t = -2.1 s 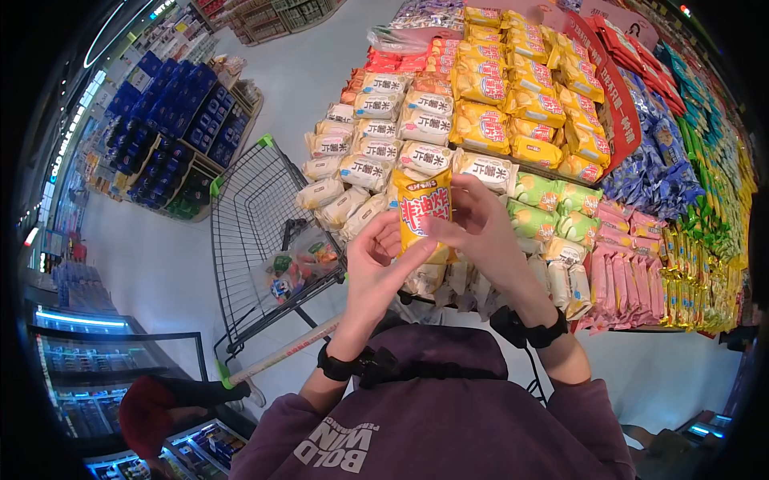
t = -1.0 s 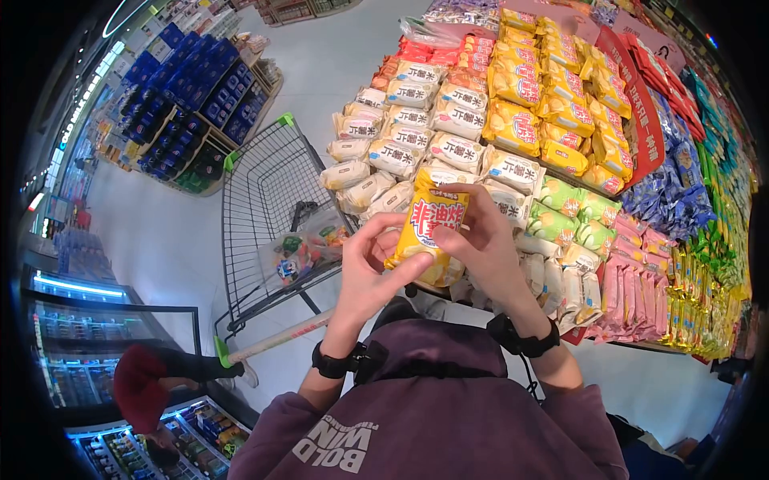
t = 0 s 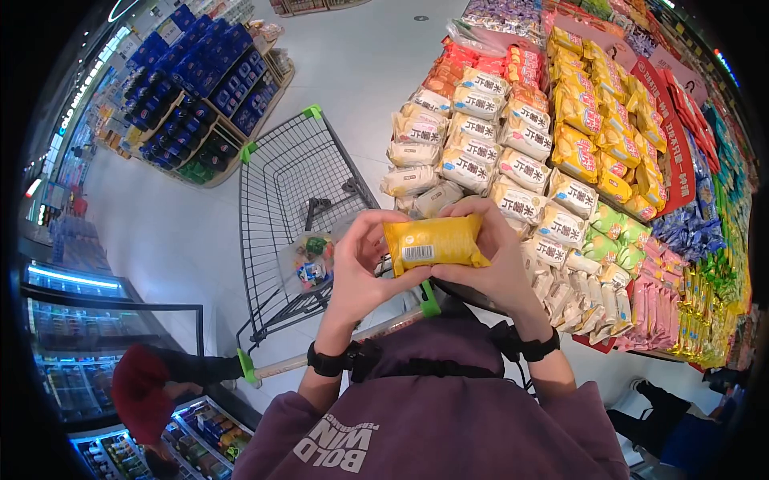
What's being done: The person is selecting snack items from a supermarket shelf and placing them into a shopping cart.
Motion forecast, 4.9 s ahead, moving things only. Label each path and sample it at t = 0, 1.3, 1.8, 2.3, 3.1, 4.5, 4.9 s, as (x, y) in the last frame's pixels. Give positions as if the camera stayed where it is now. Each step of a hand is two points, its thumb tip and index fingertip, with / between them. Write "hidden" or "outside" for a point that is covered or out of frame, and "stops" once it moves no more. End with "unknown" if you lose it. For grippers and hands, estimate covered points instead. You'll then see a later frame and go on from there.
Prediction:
yellow chip packet: (435, 244) (416, 233) (417, 224) (423, 229) (419, 233) (409, 229) (413, 228)
left hand: (427, 271)/(405, 220) (411, 250)/(401, 218) (391, 225)/(378, 202) (389, 232)/(381, 227) (377, 226)/(373, 230) (410, 239)/(406, 220) (410, 247)/(410, 218)
right hand: (436, 271)/(455, 213) (437, 222)/(432, 207) (457, 206)/(451, 214) (460, 210)/(458, 216) (462, 210)/(458, 216) (425, 229)/(440, 206) (422, 230)/(435, 206)

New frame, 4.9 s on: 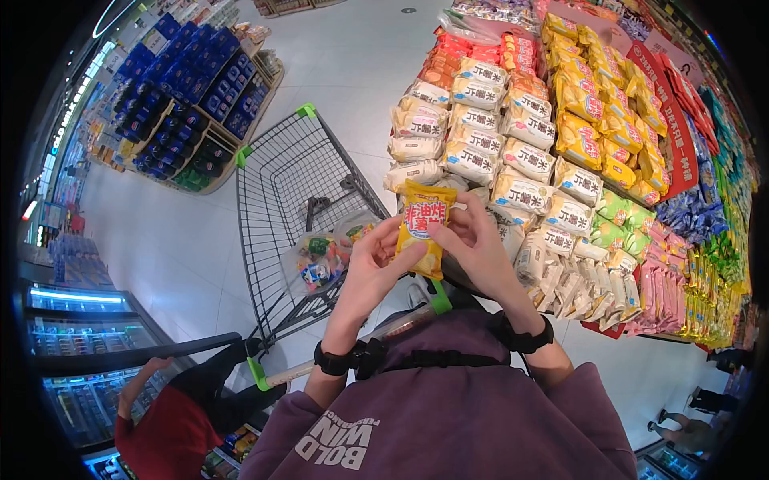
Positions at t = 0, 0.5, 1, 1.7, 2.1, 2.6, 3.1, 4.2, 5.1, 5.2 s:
yellow chip packet: (423, 227) (420, 235) (422, 230) (433, 220) (422, 217) (412, 219) (413, 209) (428, 234) (427, 244) (426, 246)
left hand: (421, 247)/(418, 217) (425, 266)/(415, 213) (433, 262)/(419, 214) (437, 255)/(417, 203) (420, 244)/(407, 211) (424, 244)/(416, 214) (413, 229)/(411, 208) (425, 255)/(417, 213) unknown
right hand: (433, 228)/(443, 202) (427, 260)/(434, 204) (431, 250)/(442, 201) (433, 236)/(449, 199) (441, 231)/(437, 207) (436, 226)/(429, 209) (428, 238)/(430, 203) (432, 242)/(445, 202) (441, 243)/(442, 213) (441, 245)/(443, 214)

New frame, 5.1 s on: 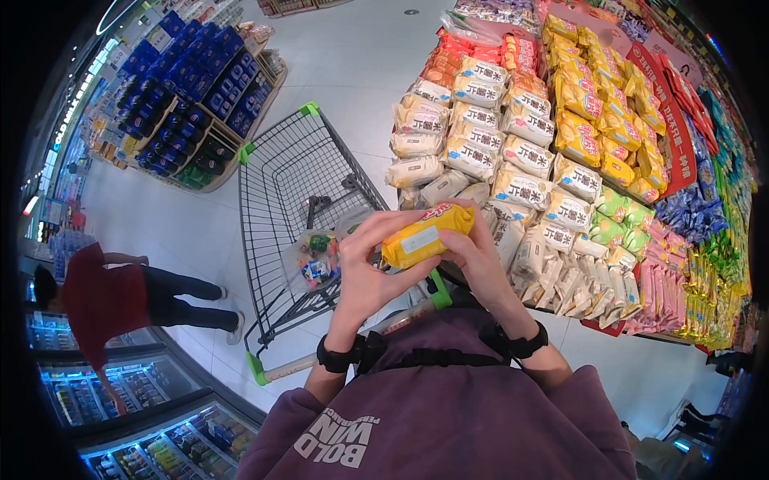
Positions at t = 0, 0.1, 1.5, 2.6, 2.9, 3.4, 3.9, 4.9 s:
yellow chip packet: (428, 234) (427, 236) (487, 293) (482, 314) (467, 319) (400, 297) (337, 288) (353, 228)
right hand: (442, 233)/(443, 204) (441, 234)/(443, 205) (490, 310)/(489, 262) (485, 336)/(480, 298) (466, 340)/(463, 304) (395, 321)/(396, 279) (346, 301)/(337, 272) (358, 234)/(365, 229)

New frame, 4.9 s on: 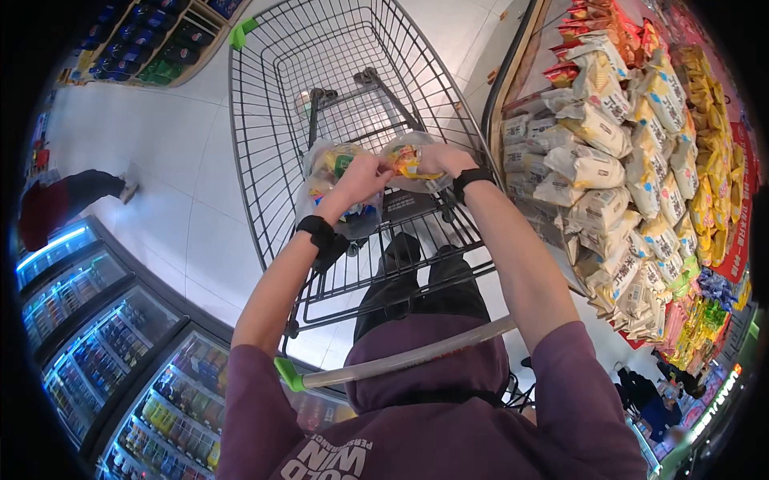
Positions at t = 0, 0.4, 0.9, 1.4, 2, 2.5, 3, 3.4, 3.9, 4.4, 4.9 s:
yellow chip packet: (410, 161) (400, 153) (395, 155) (395, 148) hidden hidden (405, 152) stops
clear plastic bag with orange snacks: (412, 163) (413, 159) (413, 157) (412, 154) (411, 161) (407, 158) (416, 160) (432, 173) stops
left hand: (391, 171)/(390, 169) (387, 151)/(378, 142) (383, 147)/(379, 148) (392, 143)/(392, 136) (399, 170)/(396, 156) (408, 180)/(399, 181) (415, 206)/(406, 203) (433, 241)/(440, 224) (448, 257)/(447, 246) (593, 173)/(594, 171) (664, 271)/(688, 256)
right hand: (418, 173)/(424, 164) (403, 164)/(411, 156) (405, 152)/(402, 147) (408, 151)/(406, 145) (405, 160)/(403, 152) (411, 184)/(417, 179) (419, 185)/(422, 178) (431, 221)/(427, 205) (481, 311)/(479, 283) (493, 319)/(487, 309) (549, 351)/(547, 349)

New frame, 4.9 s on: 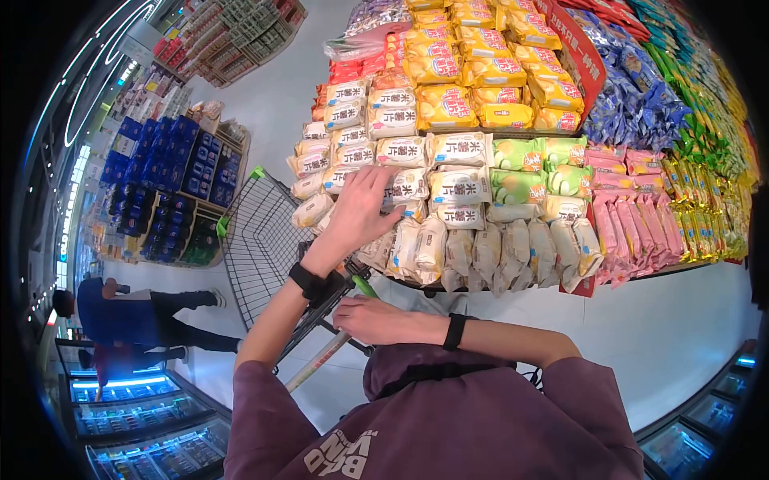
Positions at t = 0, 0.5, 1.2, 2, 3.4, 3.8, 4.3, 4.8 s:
white rice chip packet: (402, 186) (402, 177) (381, 228) (387, 253) (393, 267) (402, 274) (407, 266) (414, 243)
left hand: (397, 206)/(396, 172) (402, 197)/(396, 161) (393, 235)/(365, 218) (376, 256)/(371, 230) (389, 287)/(383, 240) (400, 300)/(397, 251) (398, 292)/(393, 249) (364, 254)/(368, 251)
right hand: (353, 330)/(342, 326) (362, 321)/(353, 317) (389, 268)/(399, 217) (395, 251)/(398, 235) (419, 243)/(422, 241) (405, 245)/(413, 241) (417, 229)/(422, 234) (444, 213)/(444, 226)

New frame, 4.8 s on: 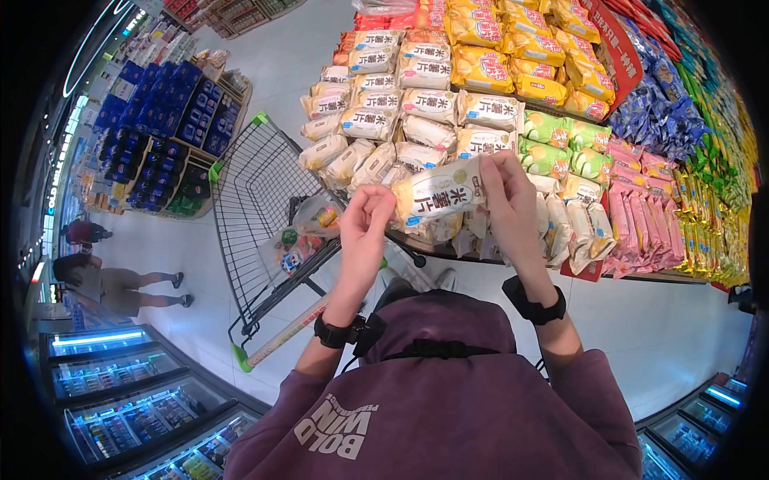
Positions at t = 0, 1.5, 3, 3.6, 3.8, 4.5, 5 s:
white rice chip packet: (439, 194) (445, 184) (434, 192) (420, 182) (433, 192) (432, 188) (422, 199)
left hand: (387, 197)/(391, 194) (387, 188)/(399, 206) (374, 184)/(388, 192) (417, 210)/(397, 173) (405, 222)/(422, 192) (430, 223)/(415, 187) (418, 231)/(395, 176)
right hand: (484, 163)/(479, 177) (500, 161)/(494, 174) (490, 161)/(473, 176) (481, 165)/(467, 157) (454, 175)/(450, 159) (437, 198)/(451, 159) (435, 228)/(447, 165)

